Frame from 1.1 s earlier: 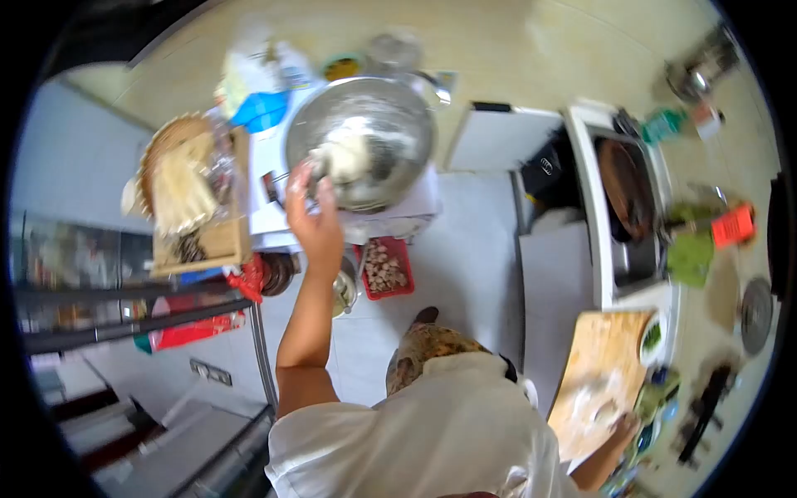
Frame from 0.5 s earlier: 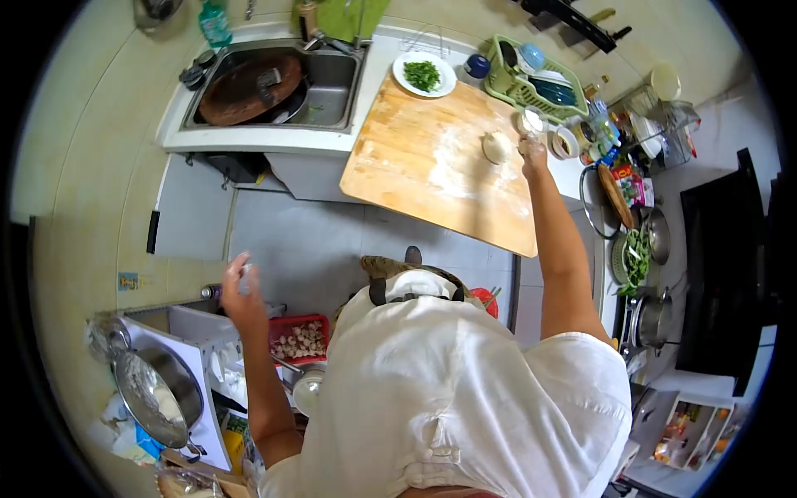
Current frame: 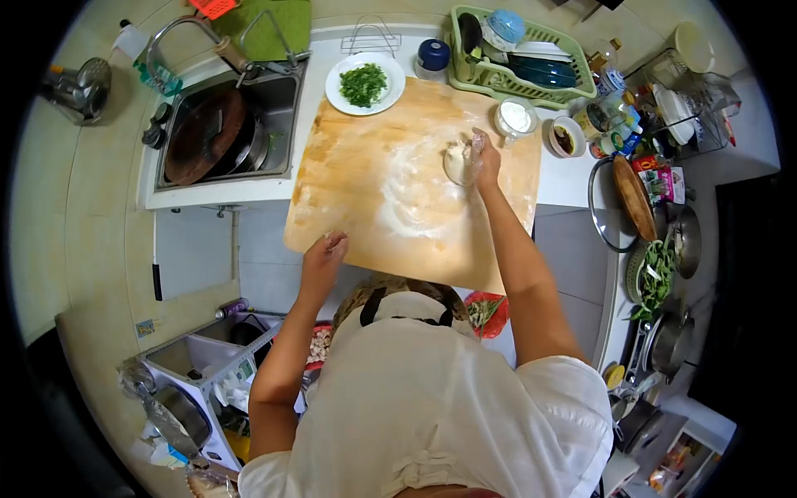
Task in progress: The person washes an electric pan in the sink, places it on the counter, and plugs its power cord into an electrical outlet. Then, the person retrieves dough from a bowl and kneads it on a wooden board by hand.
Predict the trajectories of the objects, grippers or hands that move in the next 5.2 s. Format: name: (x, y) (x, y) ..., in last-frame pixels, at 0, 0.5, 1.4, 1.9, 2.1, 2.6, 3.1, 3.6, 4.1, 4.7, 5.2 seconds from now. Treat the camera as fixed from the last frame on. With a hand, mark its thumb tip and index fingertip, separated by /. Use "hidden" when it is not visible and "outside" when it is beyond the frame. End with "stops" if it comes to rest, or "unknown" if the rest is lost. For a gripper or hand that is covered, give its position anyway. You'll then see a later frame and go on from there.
lump of white dough: (460, 163) (444, 156) (448, 168) (430, 166) (442, 183) (429, 174) (433, 179) (443, 196) (434, 174) (440, 178) (368, 202)
left hand: (346, 245)/(346, 236) (443, 158)/(431, 147) (443, 167)/(441, 150) (427, 167)/(415, 150) (431, 175)/(433, 158) (429, 178)/(414, 162) (431, 179)/(427, 162) (432, 194)/(437, 181) (425, 176)/(418, 155) (433, 171)/(416, 157) (353, 200)/(340, 190)
right hand: (472, 140)/(470, 133) (457, 135)/(459, 130) (463, 145)/(455, 153) (441, 147)/(443, 143) (456, 145)/(449, 149) (444, 143)/(447, 137) (452, 154)/(451, 149) (453, 171)/(451, 172) (445, 144)/(436, 149) (509, 120)/(510, 109) (463, 174)/(469, 150)

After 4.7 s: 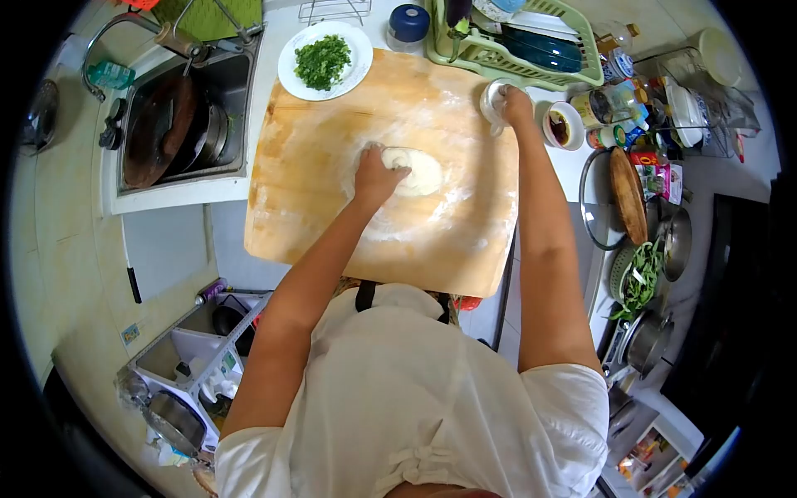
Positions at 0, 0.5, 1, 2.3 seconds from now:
lump of white dough: (412, 171) (331, 198) (324, 202) (408, 186)
left hand: (403, 168)/(383, 150) (312, 204)/(298, 191) (306, 203)/(300, 189) (395, 188)/(399, 176)
right hand: (498, 102)/(500, 89) (439, 168)/(447, 140) (413, 174)/(421, 147) (415, 162)/(414, 162)

